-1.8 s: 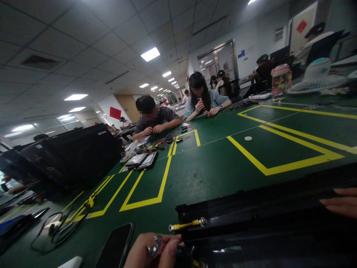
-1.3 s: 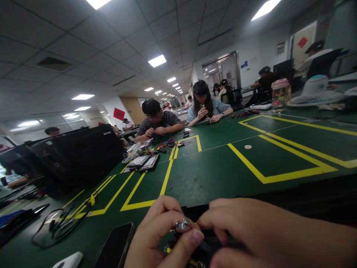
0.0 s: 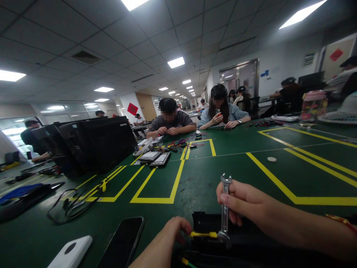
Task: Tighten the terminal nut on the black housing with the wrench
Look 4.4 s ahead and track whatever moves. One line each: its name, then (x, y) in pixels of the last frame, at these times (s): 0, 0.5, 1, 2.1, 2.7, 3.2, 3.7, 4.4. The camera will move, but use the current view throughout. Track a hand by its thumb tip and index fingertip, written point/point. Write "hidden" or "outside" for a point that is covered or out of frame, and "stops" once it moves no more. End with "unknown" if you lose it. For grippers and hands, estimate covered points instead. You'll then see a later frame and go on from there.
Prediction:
silver open-end wrench: (225, 211) (214, 240) (207, 244) (208, 249) (218, 239) (212, 249) (211, 251) (211, 255)
left hand: (192, 234)/(193, 232) outside/(193, 253) outside/(186, 253) outside/(182, 261) (189, 265)/(184, 256) outside/(187, 253) outside/(185, 262) outside/(185, 261)
right hand: (219, 196)/(220, 206) (223, 252)/(217, 256) (219, 261)/(210, 260) (216, 263)/(213, 261) (215, 242)/(222, 252) (221, 265)/outside outside outside/(216, 267)

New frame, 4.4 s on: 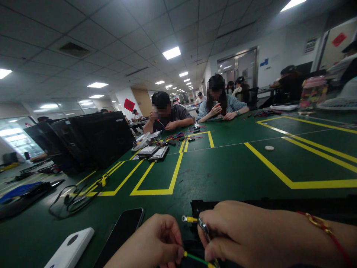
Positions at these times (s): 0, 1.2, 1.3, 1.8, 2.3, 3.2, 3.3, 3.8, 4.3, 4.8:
silver open-end wrench: (208, 238) (216, 222) (214, 222) (211, 233) (209, 234) (208, 239) (208, 239) (207, 241) (208, 222) (207, 232)
left hand: (181, 256)/(183, 245) (187, 261)/(183, 249) (188, 260)/(184, 248) (186, 261)/(182, 254) (183, 260)/(180, 254) (184, 260)/(180, 255) (184, 259)/(180, 254) (184, 260)/(180, 257) stops
right hand: (214, 256)/(211, 249) (219, 235)/(216, 238) (218, 233)/(212, 237) (217, 241)/(210, 239) (218, 239)/(209, 241) (219, 244)/(208, 240) (220, 244)/(209, 240) (217, 251)/(208, 241) (209, 232)/(206, 229) (218, 244)/(210, 241)

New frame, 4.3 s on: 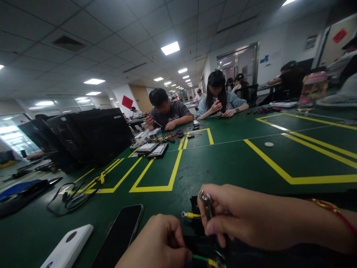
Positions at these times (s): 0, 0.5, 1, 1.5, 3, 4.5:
silver open-end wrench: (209, 217) (208, 228) (208, 233) (207, 232) (208, 217) (208, 237)
left hand: (187, 254)/(181, 251) (187, 256)/(182, 252) (186, 257)/(183, 251) (185, 258)/(182, 252) (187, 257)/(182, 252) (188, 258)/(188, 256)
right hand: (210, 228)/(207, 225) (219, 240)/(211, 237) (220, 243)/(210, 239) (216, 243)/(210, 234) (210, 228)/(209, 225) (214, 251)/(212, 243)

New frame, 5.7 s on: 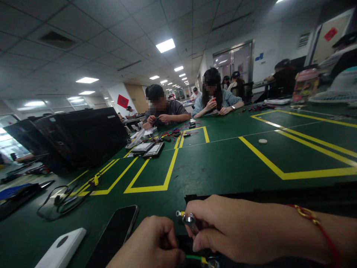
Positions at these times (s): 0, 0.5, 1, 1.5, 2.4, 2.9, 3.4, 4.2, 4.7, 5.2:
silver open-end wrench: (196, 232) (195, 227) (202, 232) (200, 247) (194, 242) (200, 203) (201, 225) (198, 238) (198, 243) (199, 244)
silver terminal nut: (213, 264) (213, 262) (214, 262) (214, 264) (213, 265) (212, 265) (212, 265) outside outside outside
left hand: (180, 258)/(176, 254) (179, 257)/(175, 254) (178, 257)/(175, 254) (176, 258)/(176, 254) (181, 256)/(180, 257) (180, 257)/(176, 253) (177, 259)/(172, 255) (175, 258)/(172, 245) (176, 262)/(177, 248) (175, 259)/(177, 246)
right hand: (204, 242)/(200, 237) (196, 241)/(199, 232) (211, 248)/(208, 250) (207, 262)/(207, 262) (198, 253)/(201, 250) (195, 197)/(193, 204) (211, 233)/(200, 236) (205, 241)/(195, 241) (207, 249)/(196, 247) (209, 255)/(196, 253)

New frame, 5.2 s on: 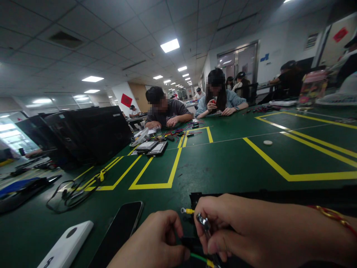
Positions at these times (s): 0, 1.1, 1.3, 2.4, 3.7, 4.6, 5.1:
silver open-end wrench: (209, 237) (213, 220) (211, 222) (208, 225) (209, 227) (205, 232) (201, 239)
silver terminal nut: (219, 266) (218, 257) (218, 256) (216, 250) (217, 251) stops
left hand: (183, 252)/(184, 240) (183, 256)/(183, 240) (183, 251)/(186, 236) (185, 245)/(185, 235) (186, 245)/(185, 237) (188, 243)/(187, 236) (186, 246)/(187, 238)
right hand: (219, 248)/(207, 245) (218, 224)/(210, 231) (219, 230)/(209, 236) (216, 233)/(208, 230) (211, 231)/(208, 234) (213, 235)/(207, 241) (213, 245)/(203, 243)

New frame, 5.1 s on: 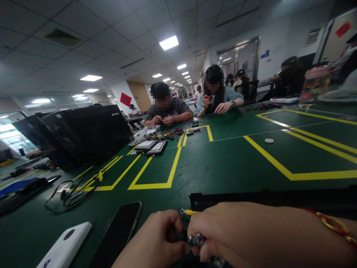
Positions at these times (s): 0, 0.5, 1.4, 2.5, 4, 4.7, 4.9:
silver open-end wrench: (201, 244) (191, 250) (198, 205) (195, 248) (203, 247) (200, 255) (197, 258)
right hand: (214, 251)/(203, 250) (208, 265)/(200, 257) (198, 215)/(197, 223) (207, 260)/(197, 252) (213, 259)/(205, 262) (213, 263)/outside outside

